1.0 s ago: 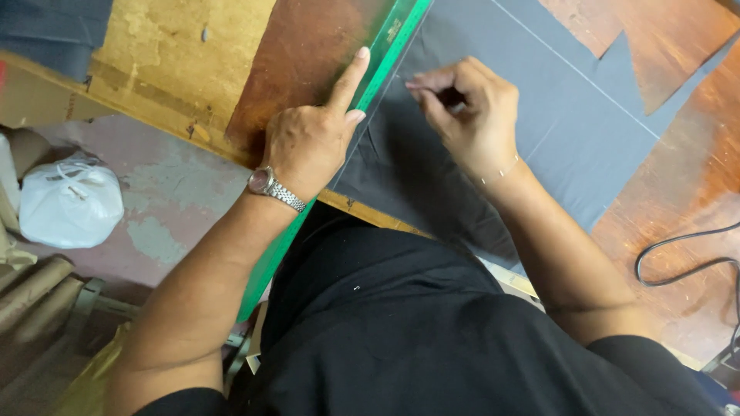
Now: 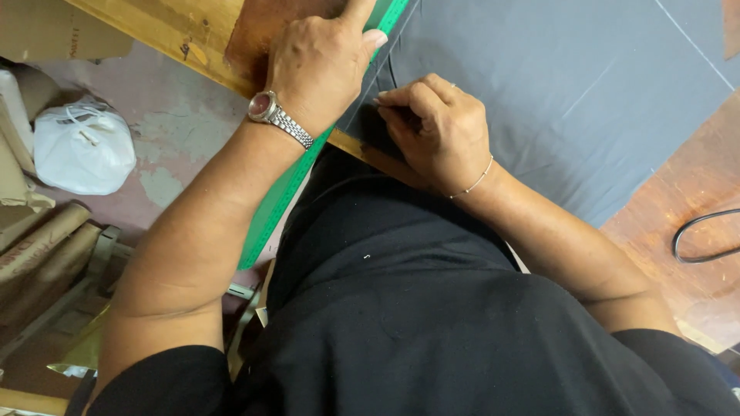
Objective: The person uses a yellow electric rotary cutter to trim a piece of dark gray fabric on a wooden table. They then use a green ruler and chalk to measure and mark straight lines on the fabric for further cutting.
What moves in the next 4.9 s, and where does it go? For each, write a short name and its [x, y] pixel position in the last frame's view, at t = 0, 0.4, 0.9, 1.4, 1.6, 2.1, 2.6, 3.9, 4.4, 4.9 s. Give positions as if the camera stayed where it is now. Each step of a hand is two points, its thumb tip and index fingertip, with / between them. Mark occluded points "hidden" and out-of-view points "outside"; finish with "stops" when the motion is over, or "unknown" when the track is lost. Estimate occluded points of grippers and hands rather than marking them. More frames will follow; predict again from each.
green plastic ruler: [333, 113] [333, 115] [331, 116] [330, 116] [288, 61] [478, 55] [569, 135] [515, 89] [518, 87] [519, 83]
small pink tailor's chalk: [377, 101] [372, 98] [370, 98] [372, 95] [539, 90] [631, 199] [714, 233] [639, 198] [637, 194] [637, 189]
left hand: [381, 36]/[366, 4] [382, 36]/[363, 11] [382, 36]/[365, 7] [381, 37]/[370, 2] outside [511, 93]/[498, 89] [499, 170]/[513, 132] [478, 160]/[488, 89] [481, 155]/[493, 79] [480, 160]/[504, 83]
right hand: [386, 100]/[385, 102] [383, 98]/[380, 100] [384, 100]/[379, 97] [395, 94]/[391, 90] [537, 93]/[545, 92] [632, 200]/[638, 201] [713, 231]/[712, 230] [647, 203]/[649, 200] [646, 198]/[648, 196] [648, 196]/[649, 193]

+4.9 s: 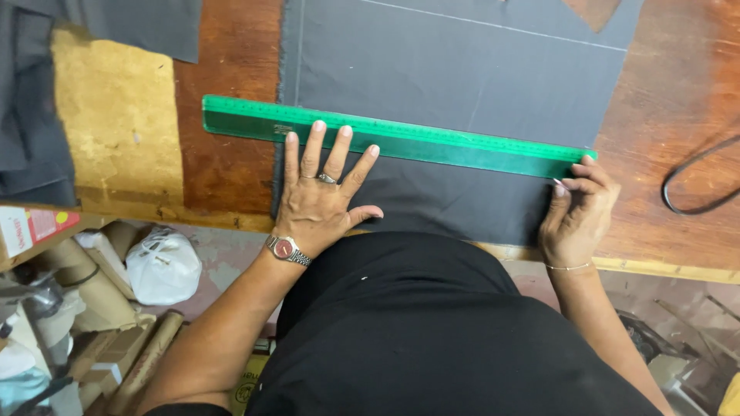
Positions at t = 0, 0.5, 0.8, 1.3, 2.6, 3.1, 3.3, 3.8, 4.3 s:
green plastic ruler: [399, 139] [397, 139] [390, 138] [390, 138] [396, 151] [392, 230] [389, 229] [385, 227] [378, 225]
small pink tailor's chalk: [558, 183] [606, 159] [596, 151] [439, 128] [600, 191] [562, 274] [555, 272] [546, 265] [543, 267]
left hand: [390, 213]/[379, 149] [404, 219]/[393, 153] [402, 223]/[398, 153] [395, 221]/[392, 150] [232, 128]/[217, 115] [234, 220]/[225, 209] [245, 222]/[236, 209] [252, 227]/[244, 215] [322, 264]/[303, 231]
right hand: [570, 186]/[571, 182] [615, 161]/[617, 157] [606, 152]/[601, 149] [452, 129]/[442, 128] [601, 193]/[606, 198] [565, 277]/[566, 276] [557, 274]/[560, 273] [552, 269]/[556, 269] [545, 267]/[554, 268]

